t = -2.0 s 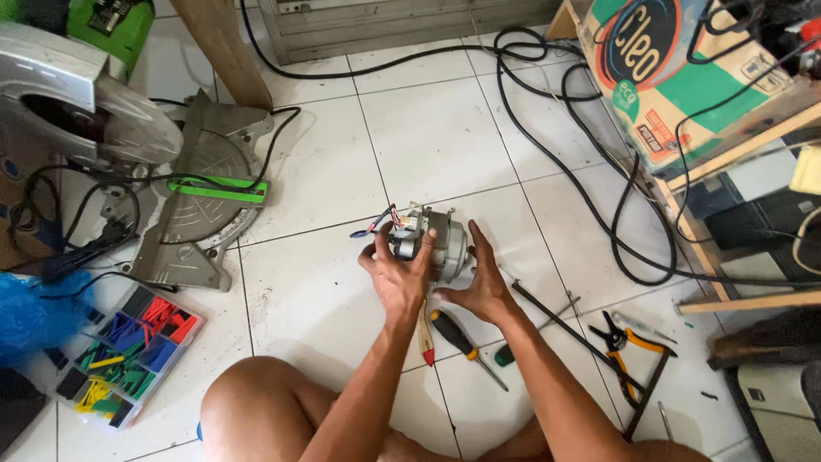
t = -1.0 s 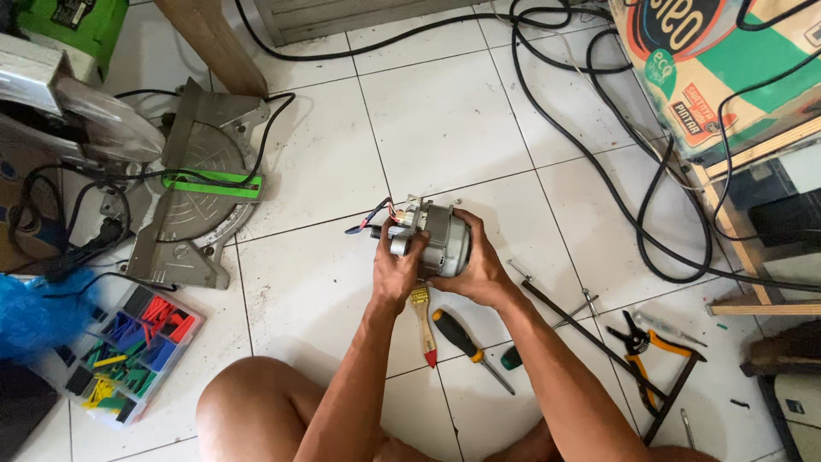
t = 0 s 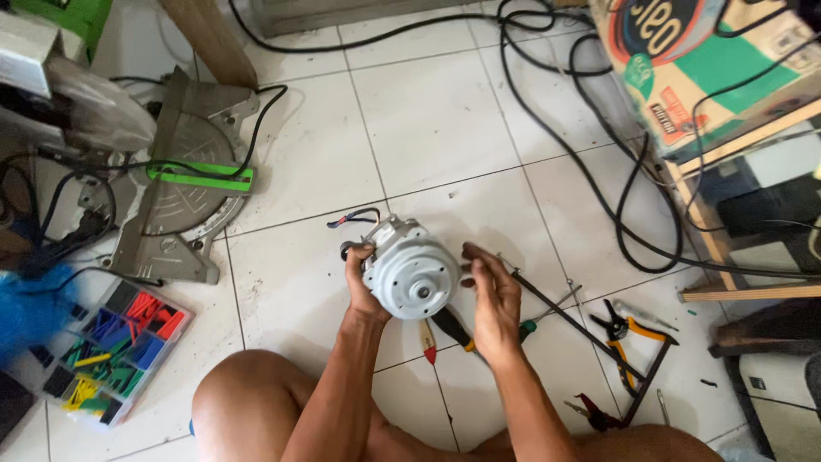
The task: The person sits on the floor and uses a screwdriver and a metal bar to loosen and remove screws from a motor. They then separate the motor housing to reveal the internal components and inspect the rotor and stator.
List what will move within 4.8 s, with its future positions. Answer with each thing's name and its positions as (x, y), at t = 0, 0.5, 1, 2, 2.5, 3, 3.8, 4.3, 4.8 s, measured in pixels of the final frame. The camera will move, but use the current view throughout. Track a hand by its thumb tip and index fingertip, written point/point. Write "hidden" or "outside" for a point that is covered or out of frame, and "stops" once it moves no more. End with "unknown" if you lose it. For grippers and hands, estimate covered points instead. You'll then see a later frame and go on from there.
electric motor body with wires: (398, 259) (398, 261) (399, 259) (411, 262) (412, 269) (412, 274) (404, 267) stops
round gray motor end cover: (418, 280) (410, 279) (417, 278) (418, 281) (438, 248) (538, 264) (502, 224) (489, 220) (492, 221)
left hand: (376, 248)/(400, 243) (367, 258)/(396, 248) (368, 259)/(397, 244) (397, 250)/(428, 251) (385, 249)/(414, 250) (373, 256)/(408, 246) (366, 256)/(402, 238) (364, 257)/(398, 239) (362, 257)/(395, 239)
right hand: (478, 267)/(468, 250) (432, 322)/(438, 308) (415, 324)/(427, 321) (397, 325)/(422, 245) (404, 291)/(450, 200) (524, 274)/(561, 219) (534, 220)/(520, 221) (518, 218)/(517, 217) (515, 224)/(523, 214)

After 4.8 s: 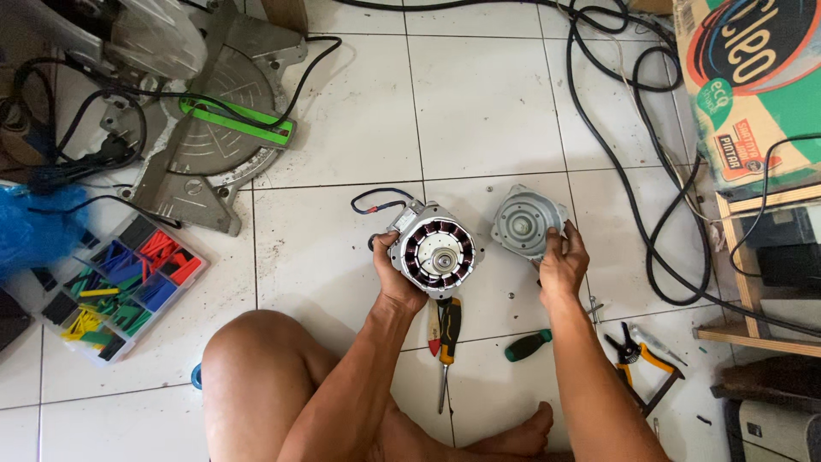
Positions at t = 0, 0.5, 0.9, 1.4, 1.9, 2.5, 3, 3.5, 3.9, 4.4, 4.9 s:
thin metal ring washer: (431, 262) (432, 265) (428, 264) (428, 266) (427, 268) (427, 273) (430, 272) (430, 275) (430, 277) (502, 280) (556, 219)
right hand: (552, 231)/(560, 222) (537, 265)/(546, 255) (435, 287)/(449, 279) (435, 286)/(442, 285) (432, 303)/(425, 289) (422, 305)/(421, 299) (426, 295)/(441, 287) (422, 292)/(439, 288) (430, 291)/(437, 290) (504, 297)/(515, 291) (559, 228)/(566, 223)

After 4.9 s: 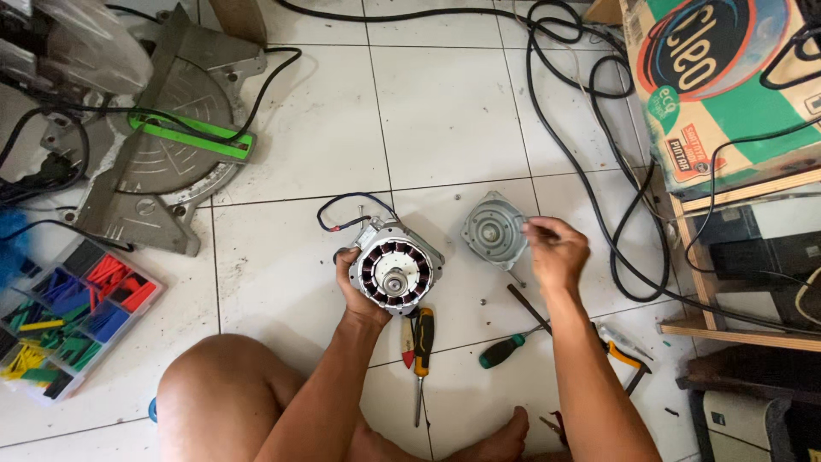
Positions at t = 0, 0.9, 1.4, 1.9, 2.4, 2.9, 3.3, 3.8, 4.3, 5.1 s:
electric motor body with wires: (394, 267) (395, 266) (395, 266) (395, 266) (394, 268) (405, 266) (402, 279) (407, 329) (412, 320) (420, 318)
thin metal ring washer: (521, 225) (491, 232) stops
left hand: (355, 257)/(390, 240) (354, 255)/(392, 238) (356, 257)/(393, 239) (354, 255)/(392, 239) (355, 258)/(393, 241) (364, 254)/(401, 239) (358, 262)/(398, 246) (362, 316)/(402, 281) (362, 315)/(406, 288) (368, 310)/(403, 286)
right hand: (524, 233)/(530, 228) (501, 237)/(497, 233) (495, 243)/(496, 239) (498, 250)/(494, 243) (495, 251)/(487, 241) (440, 291)/(447, 269) (434, 332)/(437, 308) (364, 394)/(440, 337) (396, 394)/(428, 363) (419, 396)/(430, 360)

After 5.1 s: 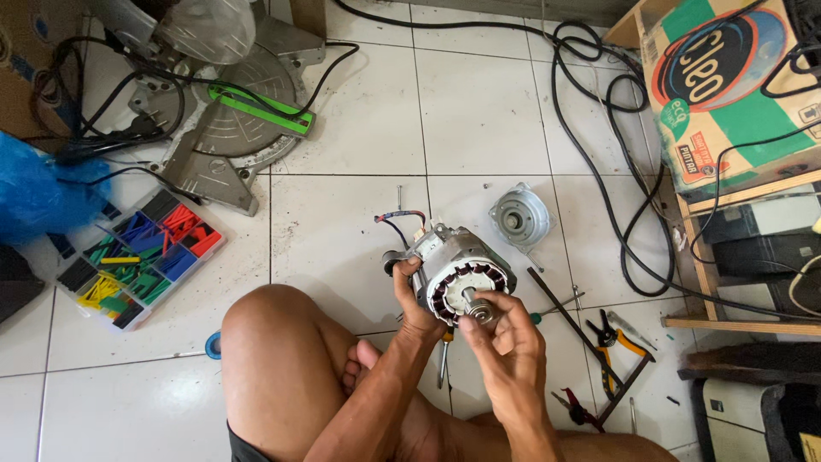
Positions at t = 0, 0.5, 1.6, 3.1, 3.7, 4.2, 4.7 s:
electric motor body with wires: (462, 276) (463, 278) (448, 308) (465, 278) (477, 279) (472, 274) (458, 269)
left hand: (417, 266)/(448, 248) (419, 266)/(449, 246) (413, 269)/(461, 269) (432, 267)/(453, 248) (457, 265)/(457, 249) (451, 262)/(451, 239) (412, 247)/(437, 237)
right hand: (468, 329)/(475, 304) (461, 330)/(482, 304) (437, 358)/(500, 325) (538, 297)/(503, 259) (551, 300)/(508, 265) (547, 291)/(500, 259) (555, 309)/(536, 241)

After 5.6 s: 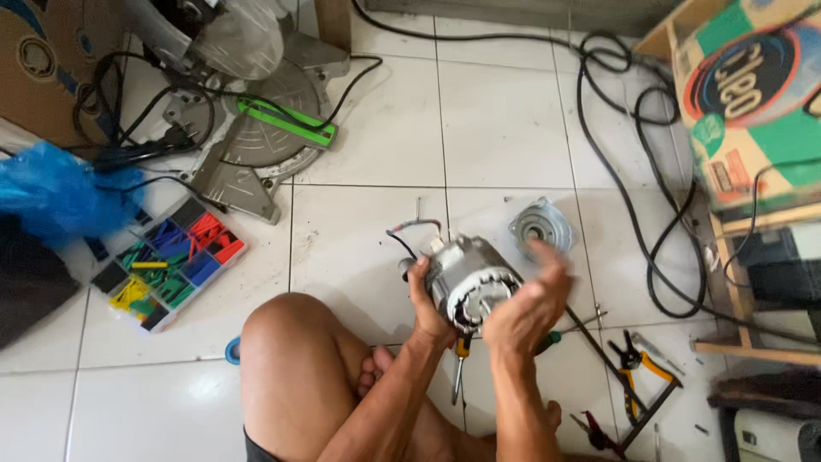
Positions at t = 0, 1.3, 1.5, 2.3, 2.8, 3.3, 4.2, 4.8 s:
electric motor body with wires: (471, 281) (434, 283) (436, 284) (487, 302) (504, 318) (482, 305) (475, 313) (466, 305)
left hand: (422, 261)/(456, 256) (420, 274)/(449, 252) (418, 261)/(453, 252) (463, 257)/(499, 275) (514, 313)/(500, 281) (480, 326)/(459, 274) (478, 337)/(466, 281) (470, 327)/(452, 270)
right hand: (509, 288)/(523, 254) (470, 337)/(478, 316) (472, 339)/(477, 320) (530, 325)/(503, 299) (542, 351)/(516, 322) (521, 324)/(493, 284) (508, 339)/(486, 303) (544, 313)/(523, 294)

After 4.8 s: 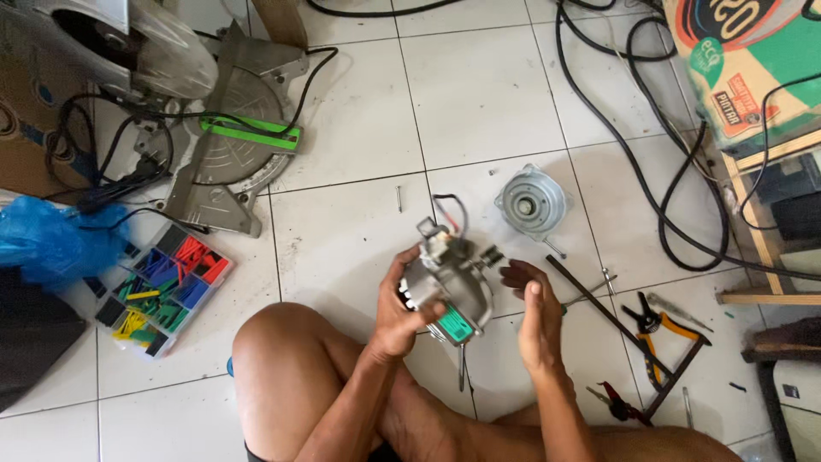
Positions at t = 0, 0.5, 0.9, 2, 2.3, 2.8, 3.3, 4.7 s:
electric motor body with wires: (445, 290) (417, 277) (416, 270) (418, 244) (420, 233) (433, 227) (435, 227) (520, 264)
left hand: (446, 313)/(431, 255) (375, 288)/(407, 259) (367, 277)/(398, 249) (401, 242)/(398, 248) (381, 234)/(398, 229) (389, 244)/(398, 227) (397, 248)/(398, 230) (451, 262)/(467, 239)
right hand: (533, 288)/(513, 269) (528, 309)/(544, 297) (516, 311)/(530, 300) (427, 285)/(457, 236) (441, 269)/(463, 212) (451, 249)/(476, 212) (476, 245)/(488, 211) (548, 303)/(519, 265)

